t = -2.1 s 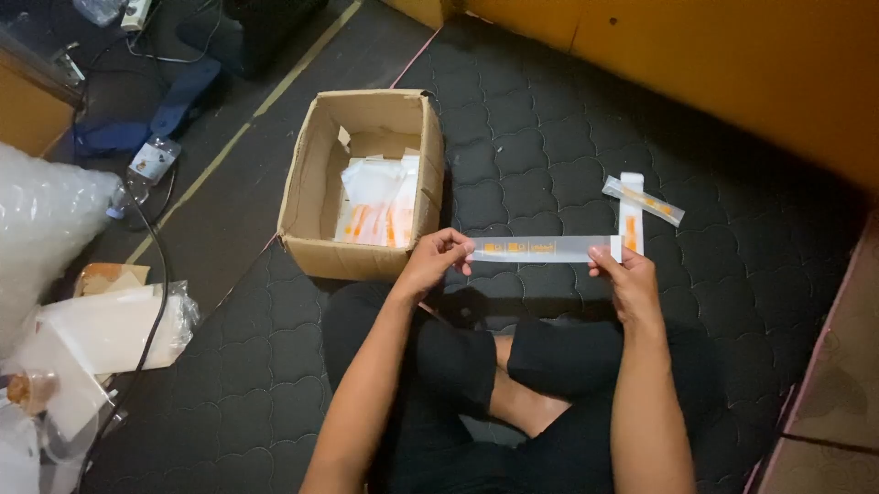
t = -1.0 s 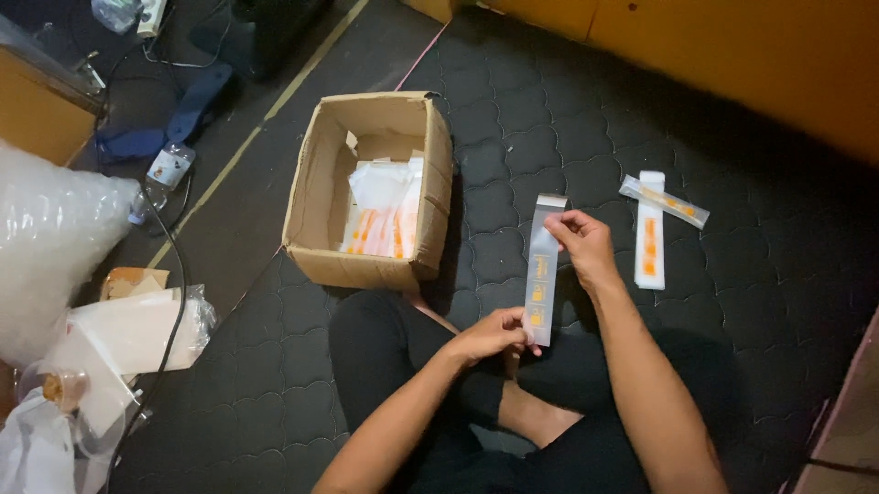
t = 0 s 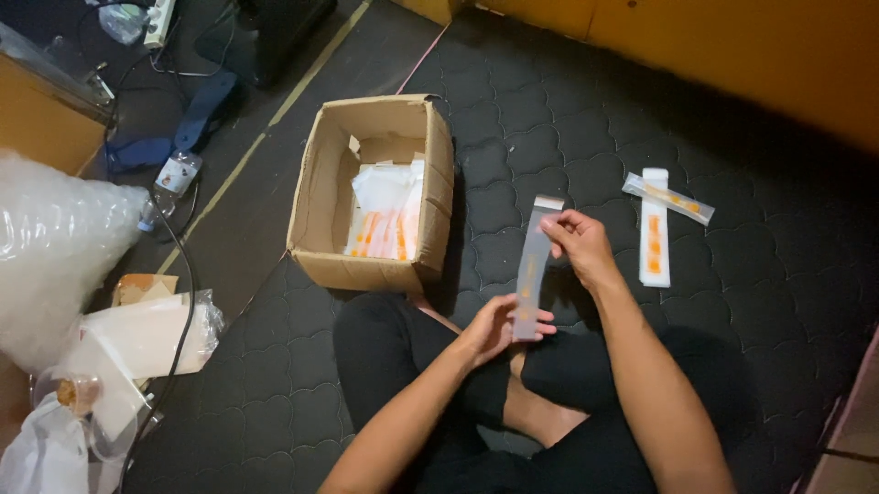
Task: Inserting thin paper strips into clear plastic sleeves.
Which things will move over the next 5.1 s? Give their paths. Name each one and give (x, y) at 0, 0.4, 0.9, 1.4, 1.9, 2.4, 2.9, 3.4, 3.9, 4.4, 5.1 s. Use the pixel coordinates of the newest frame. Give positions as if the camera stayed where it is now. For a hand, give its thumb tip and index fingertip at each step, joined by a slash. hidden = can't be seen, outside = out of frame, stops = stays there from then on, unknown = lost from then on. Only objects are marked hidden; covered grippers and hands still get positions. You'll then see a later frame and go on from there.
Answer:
clear plastic sleeve with orange print: (534, 269) (531, 261) (534, 270) (544, 265) (541, 267) (541, 267) (542, 266) (548, 263) (585, 255) (619, 256) (650, 235)
left hand: (513, 293)/(537, 309) (519, 311)/(544, 304) (525, 314)/(524, 315) (543, 319)/(534, 314) (546, 327)/(538, 313) (541, 331)/(533, 308) (543, 331)/(537, 306) (536, 282)/(536, 264) (578, 273)/(575, 243) (612, 270)/(613, 243) (642, 241)/(643, 215)
right hand: (542, 223)/(547, 222) (542, 221)/(562, 202) (534, 223)/(551, 211) (549, 217)/(552, 213) (546, 222)/(552, 216) (547, 222)/(554, 216) (545, 223)/(553, 215) (553, 222)/(560, 211) (646, 208)/(668, 183) (674, 212)/(690, 199) (674, 218)/(687, 202)

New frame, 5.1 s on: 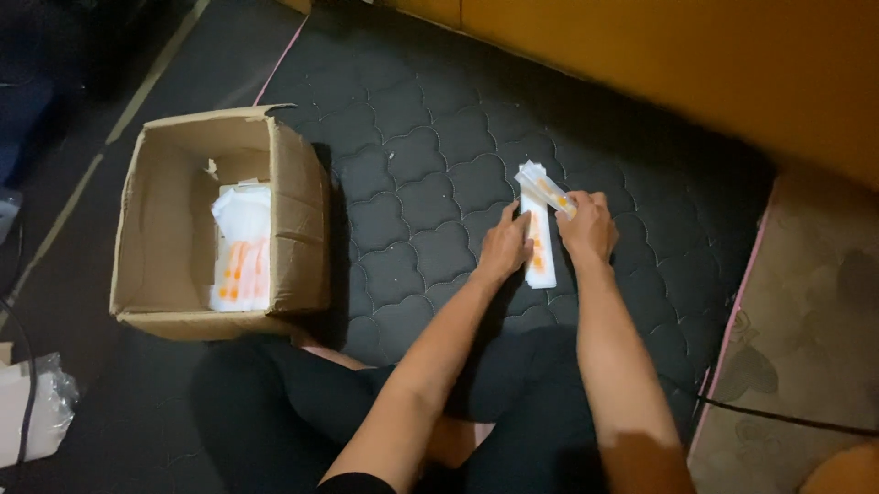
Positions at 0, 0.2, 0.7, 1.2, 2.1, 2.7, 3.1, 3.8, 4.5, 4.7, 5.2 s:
clear plastic sleeve with orange print: hidden hidden hidden hidden (172, 217) (362, 292) (417, 287) (406, 294) (405, 291) (422, 280) (420, 299)
left hand: (530, 243)/(530, 215) (535, 239)/(529, 211) (384, 236)/(387, 226) (237, 236)/(237, 230) (198, 225)/(201, 212) (300, 288)/(314, 295) (356, 285)/(366, 283) (351, 288)/(358, 284) (350, 290)/(356, 286) (365, 310)/(369, 302) (413, 363)/(411, 358)
right hand: (558, 216)/(568, 200) (562, 215)/(568, 198) (468, 209)/(468, 189) (248, 251)/(241, 243) (214, 253)/(233, 246) (406, 293)/(410, 290) (471, 286)/(474, 281) (456, 296)/(458, 290) (452, 296)/(457, 295) (464, 261)/(467, 261) (423, 239)/(425, 238)

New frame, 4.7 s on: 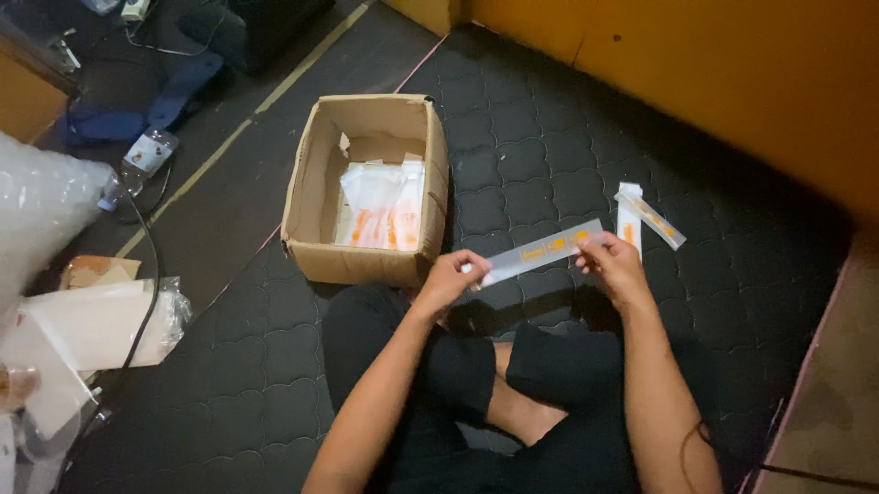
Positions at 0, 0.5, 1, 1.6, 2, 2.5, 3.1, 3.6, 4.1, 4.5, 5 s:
clear plastic sleeve with orange print: (540, 252) (535, 269) (542, 274) (541, 283) (542, 285) (550, 283) (543, 285) (531, 238) (552, 246) stops
left hand: (487, 269)/(489, 264) (522, 323)/(519, 319) (529, 329)/(525, 326) (532, 340)/(524, 338) (528, 344)/(521, 339) (538, 346)/(529, 342) (542, 229)/(540, 218) (491, 197)/(487, 198) (488, 224)/(488, 227) stops
right hand: (581, 241)/(581, 244) (545, 218)/(545, 219) (553, 224)/(553, 224) (550, 231)/(547, 233) (553, 236)/(549, 236) (553, 224)/(550, 230) (537, 237)/(531, 239) (553, 261)/(552, 254) (607, 255)/(610, 247) stops

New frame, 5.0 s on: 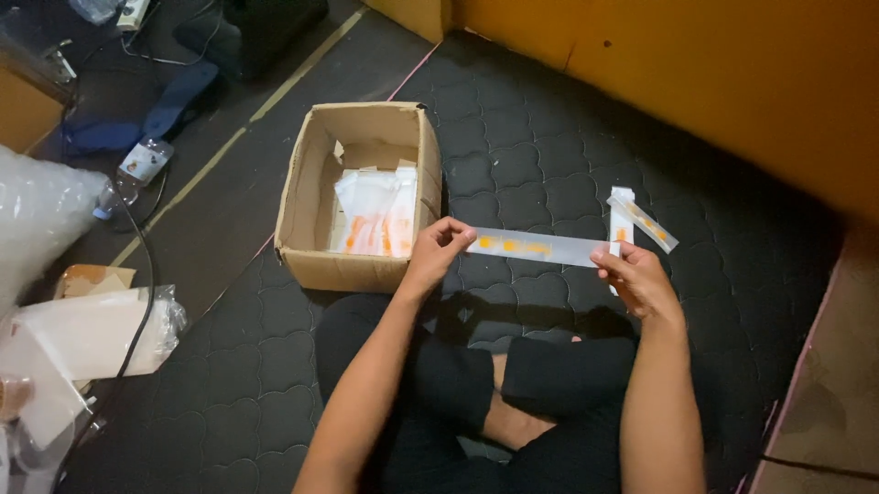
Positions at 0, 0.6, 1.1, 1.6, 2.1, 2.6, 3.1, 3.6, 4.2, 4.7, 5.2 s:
clear plastic sleeve with orange print: (541, 247) (538, 249) (538, 250) (540, 255) (531, 252) (529, 266) (531, 270) (531, 271) (531, 271) (532, 270) (531, 261)
left hand: (478, 232)/(476, 231) (475, 232)/(472, 233) (475, 236)/(473, 236) (475, 264)/(475, 262) (504, 318)/(502, 315) (514, 340)/(509, 337) (512, 345)/(507, 342) (512, 344)/(507, 341) (514, 345)/(508, 342) (514, 341)/(511, 336) (519, 308)/(517, 287)
right hand: (592, 256)/(596, 252) (587, 260)/(590, 254) (587, 262)/(587, 258) (594, 244)/(593, 242) (550, 200)/(570, 183) (542, 211)/(553, 207) (544, 214)/(557, 211) (546, 214)/(558, 213) (546, 216)/(558, 214) (550, 215)/(554, 210) (525, 235)/(543, 204)

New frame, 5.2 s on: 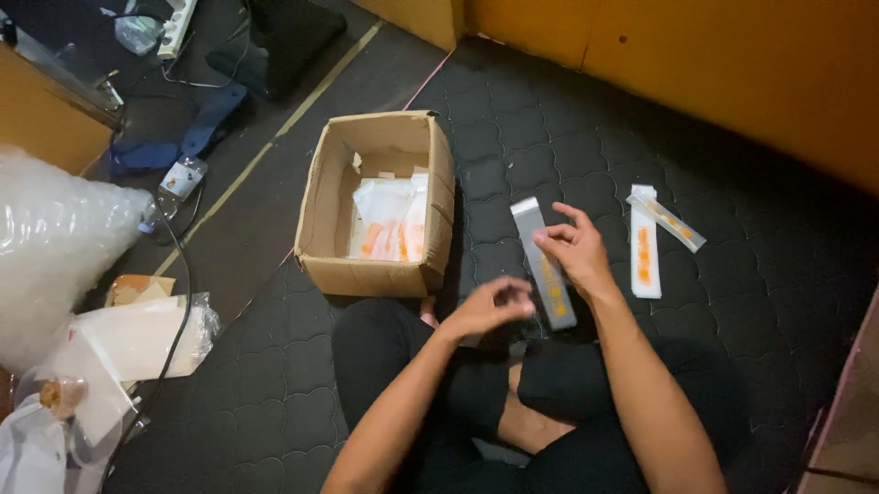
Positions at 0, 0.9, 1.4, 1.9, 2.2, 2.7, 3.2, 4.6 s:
clear plastic sleeve with orange print: (544, 263) (513, 236) (532, 259) (530, 258) (530, 259) (529, 258) (549, 267) (542, 292)
left hand: (532, 311)/(531, 290) (462, 228)/(455, 231) (476, 247)/(473, 250) (477, 248)/(473, 252) (475, 249)/(472, 253) (476, 250)/(471, 255) (501, 304)/(502, 298) (529, 353)/(529, 347)
right hand: (536, 238)/(555, 206) (582, 245)/(581, 233) (598, 272)/(600, 260) (592, 271)/(595, 260) (592, 270)/(594, 260) (591, 270)/(593, 261) (592, 227)/(596, 224) (545, 232)/(548, 226)

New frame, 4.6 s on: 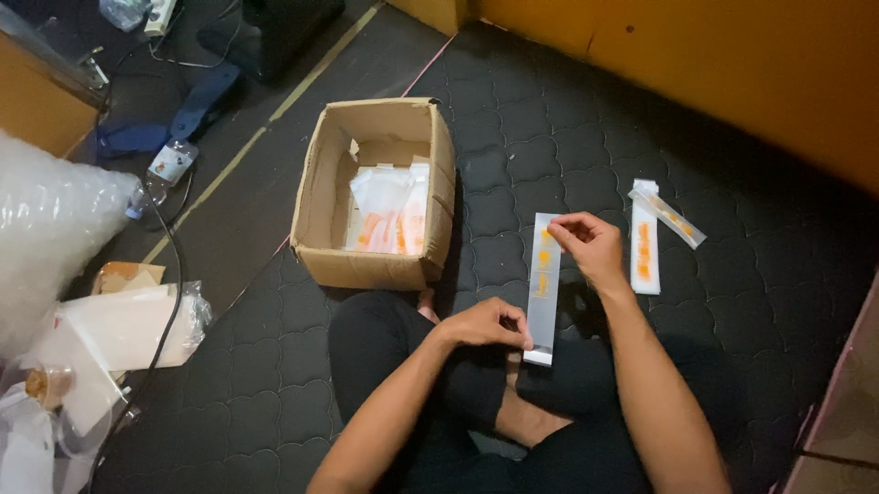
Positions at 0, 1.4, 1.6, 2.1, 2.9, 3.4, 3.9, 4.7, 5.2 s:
clear plastic sleeve with orange print: (544, 288) (540, 256) (535, 252) (530, 262) (527, 265) (528, 261) (534, 242) (543, 257) (557, 273)
left hand: (530, 349)/(529, 343) (520, 244)/(548, 219) (526, 215)/(536, 198) (539, 201)/(532, 205) (539, 206)/(531, 211) (539, 200)/(532, 208) (501, 191)/(495, 199) (485, 248)/(483, 249) (510, 272)/(511, 267)
right hand: (548, 227)/(552, 221) (546, 271)/(532, 282) (559, 277)/(541, 298) (524, 316)/(536, 335) (522, 316)/(532, 333) (523, 313)/(534, 330) (564, 286)/(572, 300) (606, 253)/(607, 267) (531, 275)/(528, 294)

